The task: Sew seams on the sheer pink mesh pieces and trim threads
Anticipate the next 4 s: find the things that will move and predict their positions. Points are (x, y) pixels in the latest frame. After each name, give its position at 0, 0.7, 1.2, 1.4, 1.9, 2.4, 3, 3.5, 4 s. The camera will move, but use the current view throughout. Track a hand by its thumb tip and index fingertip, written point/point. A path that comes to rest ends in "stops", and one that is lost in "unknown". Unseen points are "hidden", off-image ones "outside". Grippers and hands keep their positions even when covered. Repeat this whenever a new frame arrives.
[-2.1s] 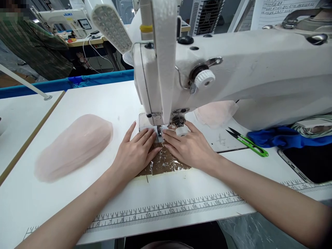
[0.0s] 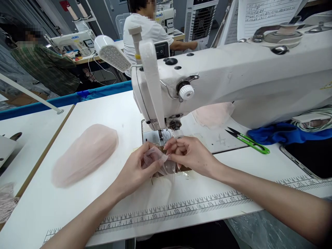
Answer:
sheer pink mesh piece: (159, 169) (160, 169) (159, 168) (158, 170) (158, 173) (160, 175) (164, 166) (165, 160) (165, 157)
left hand: (161, 160)/(160, 159) (159, 157)/(164, 156) (156, 157)/(162, 158) (158, 157)/(162, 156) (160, 164)/(166, 157) (160, 160)/(159, 152) (164, 160)/(168, 152) (162, 154)/(166, 145) (160, 150)/(165, 142)
right hand: (165, 157)/(165, 152) (167, 156)/(165, 154) (166, 157)/(162, 157) (168, 157)/(164, 159) (179, 171)/(168, 172) (167, 152)/(166, 157) (171, 144)/(165, 145) (176, 149)/(171, 148) (175, 147)/(170, 145)

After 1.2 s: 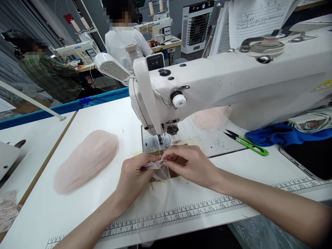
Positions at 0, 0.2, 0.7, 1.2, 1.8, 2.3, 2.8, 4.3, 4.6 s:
sheer pink mesh piece: (158, 173) (157, 174) (157, 178) (160, 180) (164, 171) (165, 164) (165, 162) (161, 158) (160, 153)
left hand: (155, 161)/(161, 162) (157, 162)/(161, 161) (159, 168)/(165, 162) (160, 164)/(159, 156) (163, 164)/(167, 156) (161, 159)/(165, 150) (160, 155)/(165, 146) (148, 158)/(159, 161) (162, 154)/(163, 159)
right hand: (165, 162)/(161, 161) (167, 161)/(163, 164) (177, 175)/(167, 177) (167, 157)/(166, 161) (170, 148)/(165, 149) (175, 153)/(170, 152) (174, 151)/(170, 149) (170, 153)/(168, 156) (169, 147)/(166, 149)

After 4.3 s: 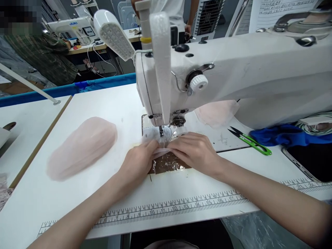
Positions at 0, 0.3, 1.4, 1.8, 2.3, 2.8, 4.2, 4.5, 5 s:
sheer pink mesh piece: (161, 150) (161, 145) (164, 149) (163, 143) (164, 143) (162, 143) (162, 145) (163, 154) (156, 149)
left hand: (148, 150)/(159, 153) (163, 147)/(164, 152) (161, 158)/(168, 148) (158, 149)/(166, 139) (158, 155)/(166, 146) (158, 151)/(165, 143) (163, 152)/(163, 137) (161, 154)/(156, 142) (147, 143)/(159, 138)
right hand: (172, 146)/(169, 149) (171, 139)/(168, 141) (174, 149)/(171, 154) (174, 140)/(167, 143) (173, 145)/(167, 148) (173, 142)/(166, 145) (174, 139)/(168, 142) (173, 142)/(164, 146) (160, 160)/(161, 152)

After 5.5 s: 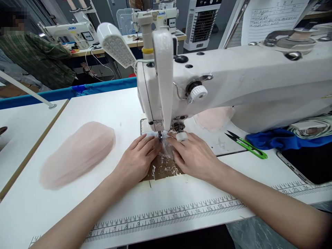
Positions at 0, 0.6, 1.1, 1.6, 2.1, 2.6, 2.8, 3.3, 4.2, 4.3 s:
right hand: (176, 150)/(169, 143) (168, 152)/(165, 144) (168, 148)/(167, 140) (168, 149)/(166, 139) (170, 149)/(166, 152) (171, 150)/(167, 154) (171, 150)/(167, 154) (171, 147)/(163, 149) (172, 151)/(165, 153) (172, 150)/(166, 154)

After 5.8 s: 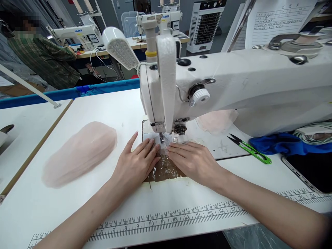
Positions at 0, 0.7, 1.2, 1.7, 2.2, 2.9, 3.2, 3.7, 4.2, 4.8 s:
sheer pink mesh piece: (163, 147) (164, 145) (163, 142) (161, 141) (162, 142) (165, 188) (167, 189) (171, 182) (169, 181) (167, 182)
left hand: (159, 155)/(161, 146) (163, 159)/(165, 147) (161, 154)/(162, 142) (161, 149)/(161, 137) (160, 149)/(159, 135) (153, 161)/(149, 171) (155, 155)/(157, 168) (157, 164)/(161, 167) (155, 168)/(159, 170) (157, 169)/(156, 173)
right hand: (175, 153)/(167, 154) (169, 158)/(165, 154) (167, 154)/(165, 148) (166, 151)/(164, 144) (171, 146)/(171, 142) (183, 165)/(180, 161) (172, 158)/(176, 162) (176, 146)/(175, 156) (179, 148)/(178, 161) (176, 153)/(176, 158)

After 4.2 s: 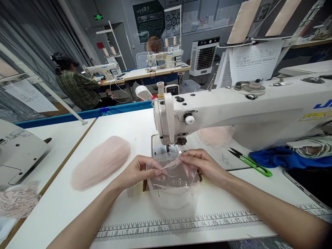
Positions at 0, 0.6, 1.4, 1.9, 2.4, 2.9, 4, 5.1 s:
sheer pink mesh piece: (174, 183) (172, 184) (162, 182) (164, 181) (163, 181) (166, 175) (167, 172) outside
left hand: (163, 171)/(166, 174) (164, 172)/(164, 177) (158, 163)/(165, 163) (162, 165)/(167, 165) (161, 162)/(166, 162) (160, 159)/(167, 157) (163, 164)/(166, 152) outside/(158, 213)
right hand: (181, 155)/(181, 167) (179, 159)/(180, 165) (172, 191)/(171, 194) (173, 194)/(175, 200) (173, 194)/(175, 200) (171, 188)/(175, 195) (171, 189)/(170, 192) outside

